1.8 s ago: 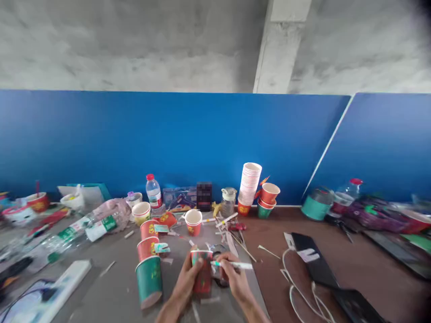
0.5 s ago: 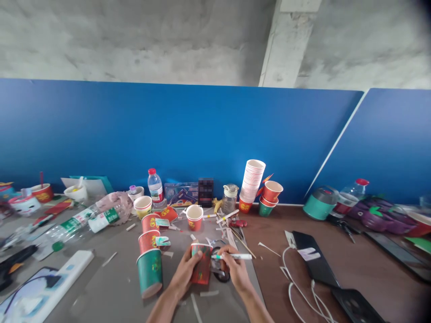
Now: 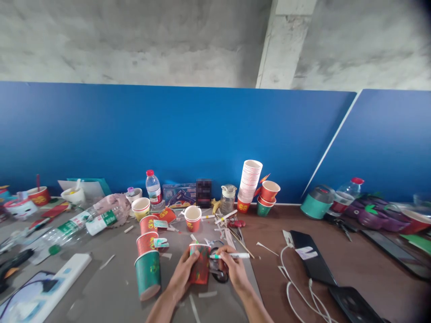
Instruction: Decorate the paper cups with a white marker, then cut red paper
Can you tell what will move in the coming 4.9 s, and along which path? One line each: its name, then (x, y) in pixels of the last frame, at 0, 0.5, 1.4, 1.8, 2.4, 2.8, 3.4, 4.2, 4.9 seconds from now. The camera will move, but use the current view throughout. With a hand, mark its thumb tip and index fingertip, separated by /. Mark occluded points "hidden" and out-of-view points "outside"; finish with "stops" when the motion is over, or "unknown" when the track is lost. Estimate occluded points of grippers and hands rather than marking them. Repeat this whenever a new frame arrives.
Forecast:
left hand: (200, 251)/(200, 245) (198, 250)/(198, 245) (195, 249)/(197, 245) (194, 249)/(198, 246) (194, 248)/(197, 251) (191, 247)/(197, 249) (194, 247)/(199, 245) stops
right hand: (220, 250)/(218, 256) (221, 249)/(218, 255) (221, 249)/(218, 253) (220, 249)/(218, 254) (220, 248)/(218, 253) (219, 249)/(218, 253) (219, 250)/(215, 252) (215, 256)/(212, 259) (215, 257)/(211, 261)

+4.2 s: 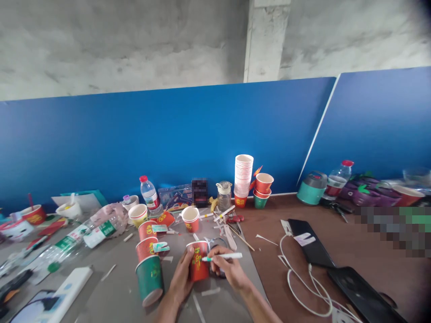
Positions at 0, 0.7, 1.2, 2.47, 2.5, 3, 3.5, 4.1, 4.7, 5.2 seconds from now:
white marker with teal tip: (224, 257) (223, 257) (229, 249) (229, 249) (229, 249) (228, 251) (226, 252) (226, 252) (223, 256) (221, 261)
right hand: (213, 254)/(211, 258) (214, 255)/(210, 259) (218, 247)/(216, 250) (218, 248)/(216, 252) (218, 248)/(216, 251) (218, 247)/(216, 251) (216, 251)/(214, 255) (215, 253)/(214, 257) (214, 258)/(211, 261) (211, 261)/(211, 266)

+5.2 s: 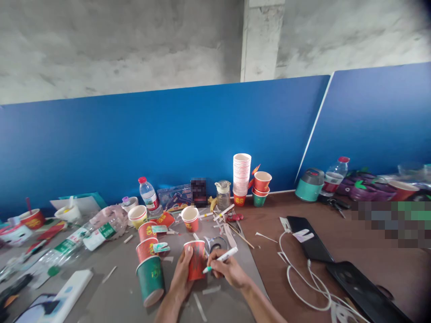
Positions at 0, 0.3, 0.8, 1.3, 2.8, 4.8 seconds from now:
white marker with teal tip: (222, 259) (221, 260) (222, 256) (219, 261) (227, 248) (230, 247)
right hand: (211, 259)/(211, 265) (210, 261)/(211, 266) (211, 259)/(210, 264) (209, 264)/(207, 270) (217, 247)/(216, 251) (219, 243)/(219, 249)

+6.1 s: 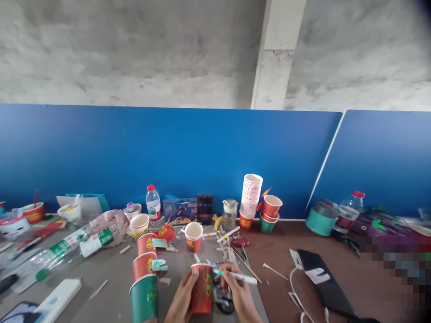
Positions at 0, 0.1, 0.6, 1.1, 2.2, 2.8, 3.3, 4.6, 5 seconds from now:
white marker with teal tip: (236, 275) (235, 277) (233, 280) (231, 282) (232, 282) (228, 289) (228, 296) (229, 294) (225, 302)
right hand: (223, 270)/(222, 278) (222, 271)/(223, 280) (221, 274)/(220, 282) (221, 276)/(219, 287) (219, 277)/(218, 285) (215, 285)/(212, 292) (212, 293)/(213, 306) (213, 291)/(213, 304) (209, 297)/(209, 311)

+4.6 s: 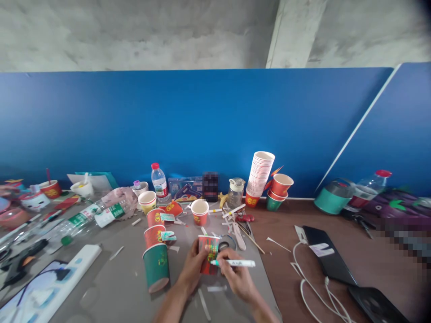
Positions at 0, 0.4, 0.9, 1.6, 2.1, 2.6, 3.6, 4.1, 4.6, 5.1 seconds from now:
white marker with teal tip: (234, 263) (230, 269) (234, 261) (235, 257) (239, 255) (239, 255) (236, 254) (235, 257) stops
right hand: (219, 260)/(218, 270) (215, 264)/(215, 275) (220, 255)/(219, 265) (224, 250)/(220, 250) (226, 248)/(222, 248) (226, 248)/(222, 247) (229, 247)/(223, 242) (227, 252)/(221, 245) (229, 248)/(222, 245) (227, 250)/(221, 247)

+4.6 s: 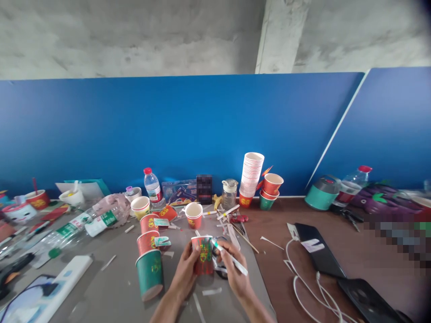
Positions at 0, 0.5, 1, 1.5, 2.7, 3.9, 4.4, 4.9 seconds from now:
right hand: (223, 250)/(216, 247) (220, 252)/(215, 249) (221, 250)/(216, 248) (223, 248)/(217, 247) (221, 250)/(216, 247) (219, 255)/(212, 249) (217, 254)/(211, 256) (219, 253)/(212, 256)

